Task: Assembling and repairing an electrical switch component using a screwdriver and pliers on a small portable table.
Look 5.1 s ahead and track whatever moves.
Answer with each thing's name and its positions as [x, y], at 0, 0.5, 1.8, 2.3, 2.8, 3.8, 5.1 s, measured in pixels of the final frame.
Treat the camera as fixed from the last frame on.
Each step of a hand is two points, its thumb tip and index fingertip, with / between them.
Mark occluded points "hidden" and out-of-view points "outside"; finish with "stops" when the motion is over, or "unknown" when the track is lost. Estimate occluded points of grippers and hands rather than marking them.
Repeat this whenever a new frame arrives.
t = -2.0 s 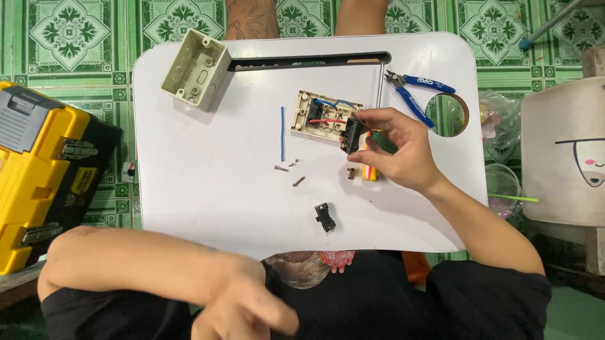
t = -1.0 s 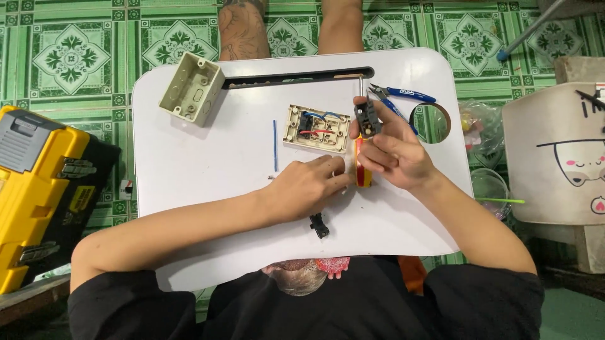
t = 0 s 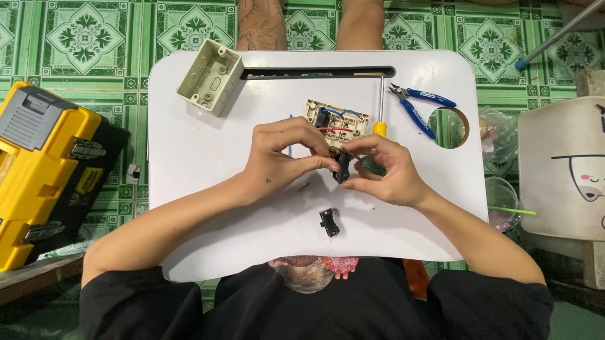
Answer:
black switch module: [343, 165] [341, 160] [338, 165] [339, 166] [338, 161] [322, 132] [330, 163]
small green screwdriver: [370, 165] [371, 163] [369, 166] [368, 165] [369, 166] [336, 186] [343, 190]
left hand: [340, 162]/[326, 157] [333, 153]/[331, 152] [330, 169]/[325, 156] [332, 167]/[330, 154] [333, 155]/[331, 149] [317, 132]/[324, 117] [328, 157]/[336, 148]
right hand: [344, 186]/[346, 146] [344, 175]/[346, 141] [338, 183]/[335, 147] [341, 180]/[340, 146] [341, 175]/[338, 139] [328, 187]/[335, 179] [343, 168]/[337, 140]

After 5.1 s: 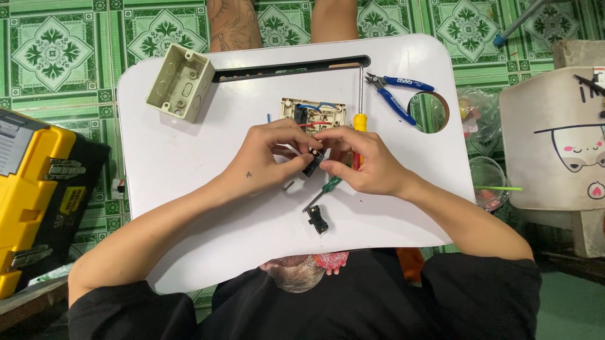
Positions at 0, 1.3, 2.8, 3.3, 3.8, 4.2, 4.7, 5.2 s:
black switch module: [313, 161] [319, 160] [351, 118] stops
left hand: [310, 156]/[317, 145] [316, 151]/[310, 136] [303, 143]/[308, 117] stops
right hand: [326, 165]/[318, 138] [330, 159]/[322, 144] [358, 122]/[355, 105] [354, 124]/[350, 107] stops

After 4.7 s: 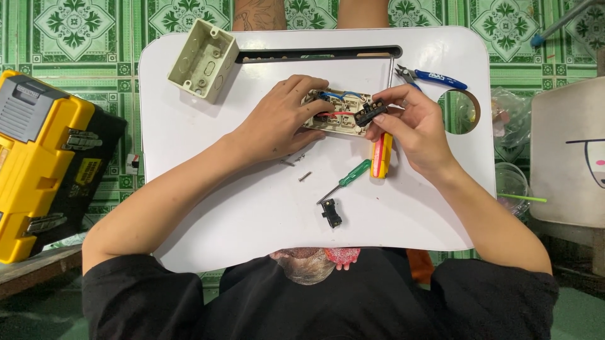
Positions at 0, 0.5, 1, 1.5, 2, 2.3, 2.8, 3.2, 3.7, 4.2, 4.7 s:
black switch module: [371, 112] [371, 112] [374, 110] [363, 115] [354, 126] [358, 131] [354, 131] [355, 129] [355, 127] [353, 131] [351, 132]
cream switch plate with red and blue wires: [337, 111] [337, 112] [337, 112] [341, 125] [343, 125] [345, 127] stops
left hand: [322, 131]/[329, 108] [324, 133]/[331, 109] [320, 132]/[325, 115] [325, 139]/[334, 123] [335, 141]/[338, 126] [339, 145]/[340, 133] [334, 136]/[343, 140] [330, 131]/[345, 137] [338, 141]/[343, 140] [340, 142]/[341, 142] [339, 144]/[339, 144]
right hand: [377, 117]/[374, 98] [377, 117]/[374, 98] [378, 116]/[376, 98] [372, 123]/[367, 101] [363, 129]/[359, 122] [361, 135]/[357, 134] [356, 142]/[353, 145] [353, 140]/[351, 143] [355, 140]/[350, 142] [353, 151]/[351, 145] [347, 150]/[348, 148]

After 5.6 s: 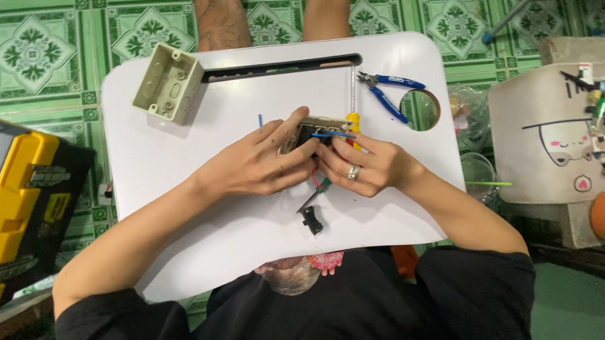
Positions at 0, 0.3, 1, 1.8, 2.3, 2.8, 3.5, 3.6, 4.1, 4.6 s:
black switch module: [322, 142] [322, 145] [324, 143] [319, 138] [316, 134] stops
cream switch plate with red and blue wires: [317, 138] [317, 141] [316, 138] [318, 133] [314, 129] [313, 125] stops
left hand: [312, 155]/[311, 155] [310, 156]/[311, 158] [309, 151]/[306, 156] [302, 150]/[309, 148] [299, 139]/[309, 141] [290, 134]/[308, 140] [292, 136]/[309, 141] [295, 137]/[307, 142] [302, 140]/[304, 142] [302, 138]/[304, 143]
right hand: [322, 155]/[319, 158] [324, 158]/[320, 161] [324, 152]/[318, 160] [324, 149]/[323, 150] [319, 145]/[317, 145] [318, 145]/[316, 143] [318, 145]/[315, 143] [319, 144]/[316, 142] [323, 137]/[322, 132] [320, 142]/[323, 134]

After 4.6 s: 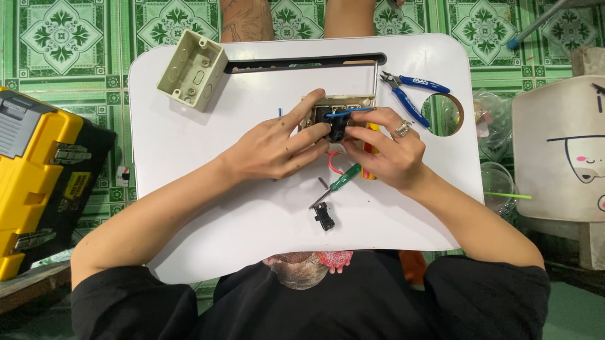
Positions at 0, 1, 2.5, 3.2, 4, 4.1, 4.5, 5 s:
black switch module: [337, 127] [335, 144] [338, 144] [338, 141] [342, 138] [344, 139] [337, 133] [341, 136]
cream switch plate with red and blue wires: [337, 117] [340, 131] [340, 132] [340, 129] [344, 125] stops
left hand: [323, 131]/[325, 137] [314, 150]/[320, 155] [312, 147]/[329, 142] [323, 145]/[330, 141] [323, 152]/[331, 141] [323, 163]/[331, 143] [324, 142]/[326, 136] [325, 142]/[328, 128]
right hand: [339, 137]/[343, 130] [342, 156]/[344, 158] [348, 142]/[359, 134] [351, 137]/[365, 138] [357, 133]/[368, 137] [358, 132]/[371, 139] [349, 129]/[361, 130] [350, 132]/[352, 131]

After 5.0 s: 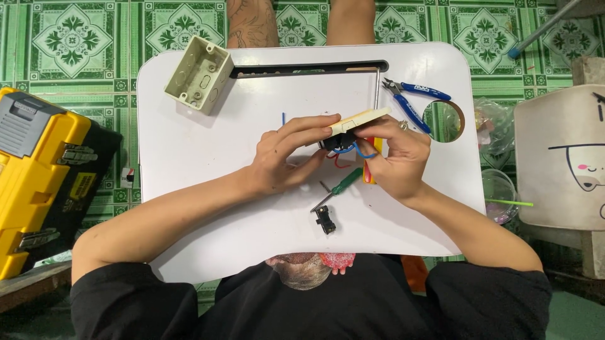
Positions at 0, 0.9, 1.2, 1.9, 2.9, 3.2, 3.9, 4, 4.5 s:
black switch module: [345, 139] [340, 134] [342, 129] [343, 132] [343, 135] [342, 149] [338, 139] [335, 130] [324, 127]
cream switch plate with red and blue wires: [348, 127] [340, 126] [341, 121] [342, 123] [343, 133] [346, 143] [341, 134] [336, 128] [325, 132]
left hand: [330, 145]/[333, 131] [325, 140]/[331, 121] [326, 139]/[332, 121] [326, 140]/[330, 121] [323, 162]/[336, 103] [317, 175]/[351, 131] [333, 157]/[348, 110] [330, 150]/[337, 95] [315, 142]/[332, 105]
right hand: [354, 136]/[356, 134] [350, 130]/[352, 126] [351, 130]/[352, 125] [354, 132]/[355, 127] [349, 142]/[357, 118] [356, 150]/[363, 123] [353, 147]/[361, 112] [358, 144]/[376, 97] [377, 145]/[364, 146]

